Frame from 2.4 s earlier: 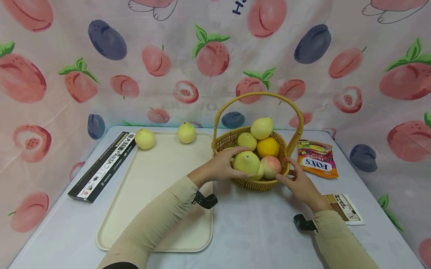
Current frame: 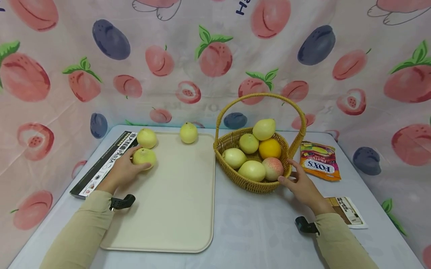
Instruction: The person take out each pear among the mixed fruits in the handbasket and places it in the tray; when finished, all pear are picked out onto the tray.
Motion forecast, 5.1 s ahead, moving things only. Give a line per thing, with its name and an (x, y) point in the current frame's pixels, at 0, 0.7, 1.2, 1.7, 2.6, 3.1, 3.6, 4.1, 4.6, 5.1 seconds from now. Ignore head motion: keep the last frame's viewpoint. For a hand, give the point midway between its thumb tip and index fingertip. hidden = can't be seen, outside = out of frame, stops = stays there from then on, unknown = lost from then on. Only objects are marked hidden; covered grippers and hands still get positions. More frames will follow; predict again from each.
pale yellow pear: (144, 158) (139, 157) (141, 152) (142, 150) (144, 148) stops
left hand: (148, 155) (142, 151) (144, 148) (144, 145) (141, 143) (142, 141) (143, 138) (162, 142) (204, 154) (233, 162)

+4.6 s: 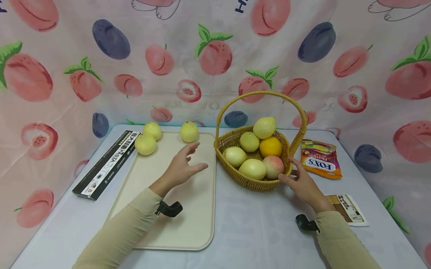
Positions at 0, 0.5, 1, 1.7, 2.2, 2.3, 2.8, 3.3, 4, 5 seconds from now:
pale yellow pear: (253, 170) (253, 170) (253, 170) (255, 169) (256, 169) (255, 169) (255, 169) (256, 169) (257, 166) (237, 158)
left hand: (204, 153) (234, 161) (251, 160) (262, 161) (263, 163) (264, 163) (263, 166) (262, 167) (263, 163) (242, 155)

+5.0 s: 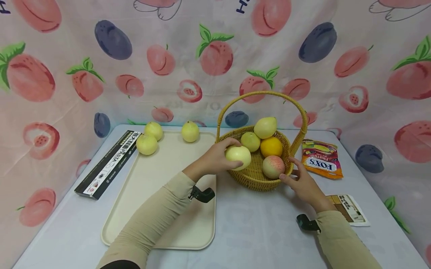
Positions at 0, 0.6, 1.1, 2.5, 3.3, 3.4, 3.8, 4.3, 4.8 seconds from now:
pale yellow pear: (238, 158) (241, 158) (237, 158) (191, 141) (187, 145) stops
left hand: (243, 155) (244, 157) (241, 155) (195, 137) (190, 140) stops

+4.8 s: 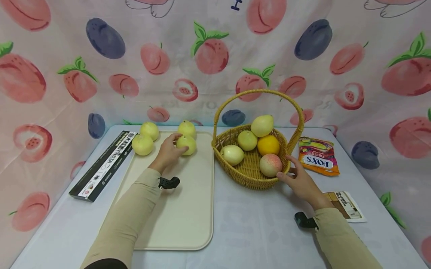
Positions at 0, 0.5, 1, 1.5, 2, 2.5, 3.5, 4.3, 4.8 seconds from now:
pale yellow pear: (232, 155) (232, 155) (232, 155) (232, 155) (232, 155) (232, 155) (234, 156) (239, 156) (242, 157)
left hand: (186, 141) (187, 141) (186, 139) (190, 142) (209, 150) (236, 153) (248, 146) (249, 149) (251, 152)

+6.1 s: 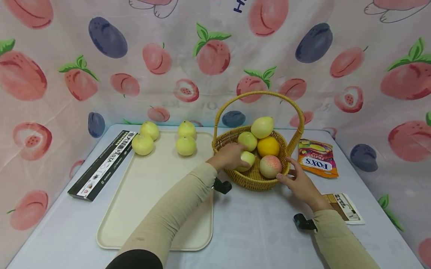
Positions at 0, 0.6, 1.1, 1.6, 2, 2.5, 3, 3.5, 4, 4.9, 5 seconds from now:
pale yellow pear: (244, 161) (245, 161) (246, 157) (244, 151) (243, 150) (242, 150) (238, 152) (223, 156) (197, 154) (162, 159) (159, 160)
left hand: (251, 156) (251, 157) (251, 153) (248, 146) (247, 145) (246, 144) (242, 145) (227, 151) (200, 151) (164, 154) (160, 155)

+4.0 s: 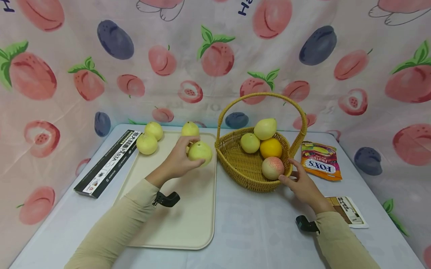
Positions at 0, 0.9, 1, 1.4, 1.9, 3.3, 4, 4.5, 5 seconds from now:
pale yellow pear: (200, 154) (166, 159) (163, 160) (154, 162) (148, 164) (142, 160) (140, 160) stops
left hand: (203, 151) (167, 153) (164, 154) (155, 158) (150, 159) (144, 155) (141, 154) stops

